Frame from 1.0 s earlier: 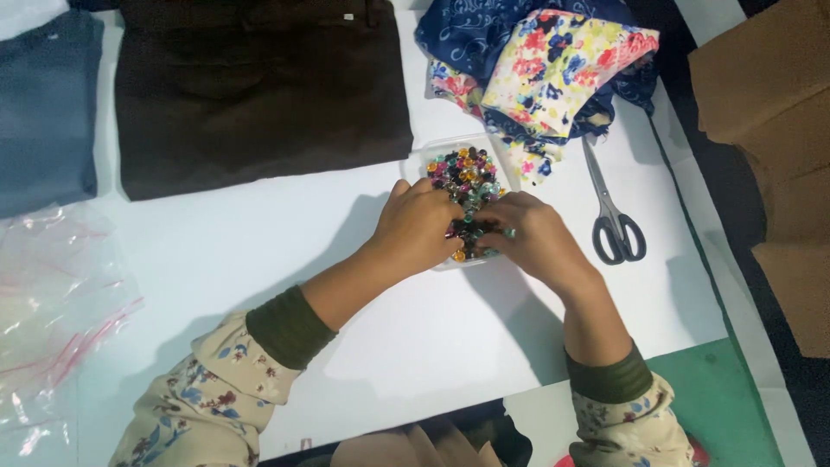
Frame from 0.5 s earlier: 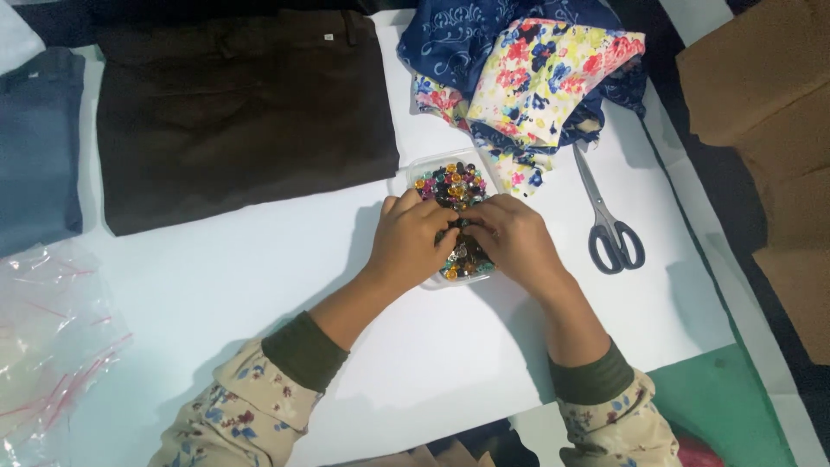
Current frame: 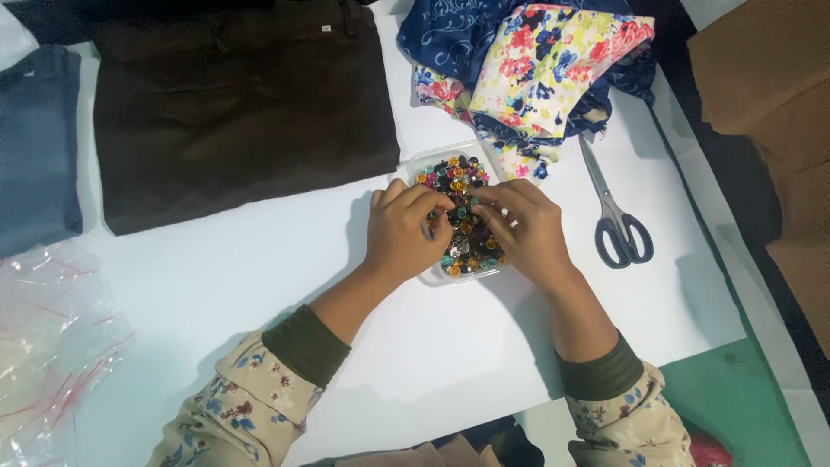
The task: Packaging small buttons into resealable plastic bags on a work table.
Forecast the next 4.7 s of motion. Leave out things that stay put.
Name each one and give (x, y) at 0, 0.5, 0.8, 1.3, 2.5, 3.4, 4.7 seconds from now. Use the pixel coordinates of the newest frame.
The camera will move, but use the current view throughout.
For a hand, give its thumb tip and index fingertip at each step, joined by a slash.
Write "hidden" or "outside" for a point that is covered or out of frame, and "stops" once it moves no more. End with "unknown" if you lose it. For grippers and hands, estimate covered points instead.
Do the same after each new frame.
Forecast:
left hand: (442, 218)/(450, 208) (457, 226)/(456, 208) (453, 226)/(450, 223) (452, 229)/(453, 220) (456, 223)/(454, 217) (301, 238)/(295, 232) (259, 239)/(266, 231)
right hand: (475, 207)/(474, 191) (490, 202)/(482, 187) (488, 212)/(480, 200) (473, 237)/(472, 222) (470, 233)/(468, 216) (337, 245)/(325, 234) (299, 245)/(289, 230)

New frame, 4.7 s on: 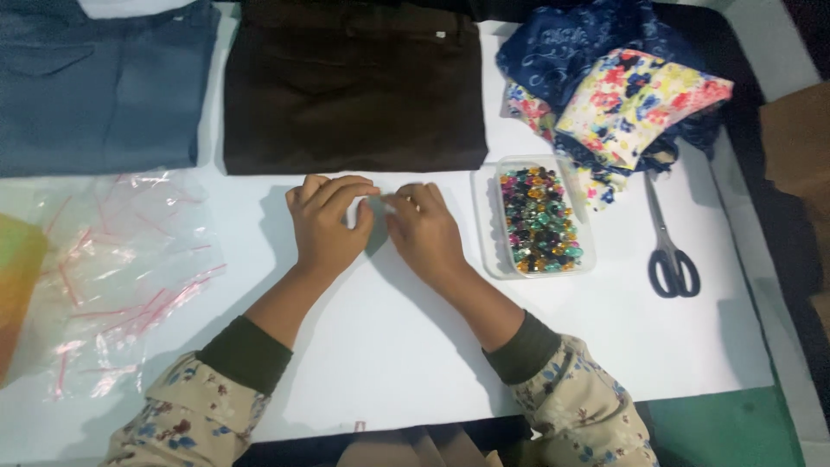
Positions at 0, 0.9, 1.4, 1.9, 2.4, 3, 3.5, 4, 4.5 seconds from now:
small amber button: hidden hidden hidden (505, 195) (438, 197) (366, 199) stops
small amber button: hidden hidden hidden (554, 180) (469, 190) (380, 199) stops
left hand: (362, 203)/(375, 195) (531, 195)/(531, 189) (531, 196)/(531, 191) (502, 207)/(503, 193) (364, 220)/(364, 208) (362, 207)/(362, 187) (363, 214)/(367, 195) (459, 216)/(474, 199) (535, 171)/(540, 166)
right hand: (390, 217)/(387, 201) (552, 204)/(547, 188) (546, 206)/(547, 192) (553, 185)/(561, 174) (389, 222)/(389, 210) (387, 207)/(383, 200) (391, 214)/(382, 198) (499, 200)/(495, 192) (543, 191)/(547, 176)

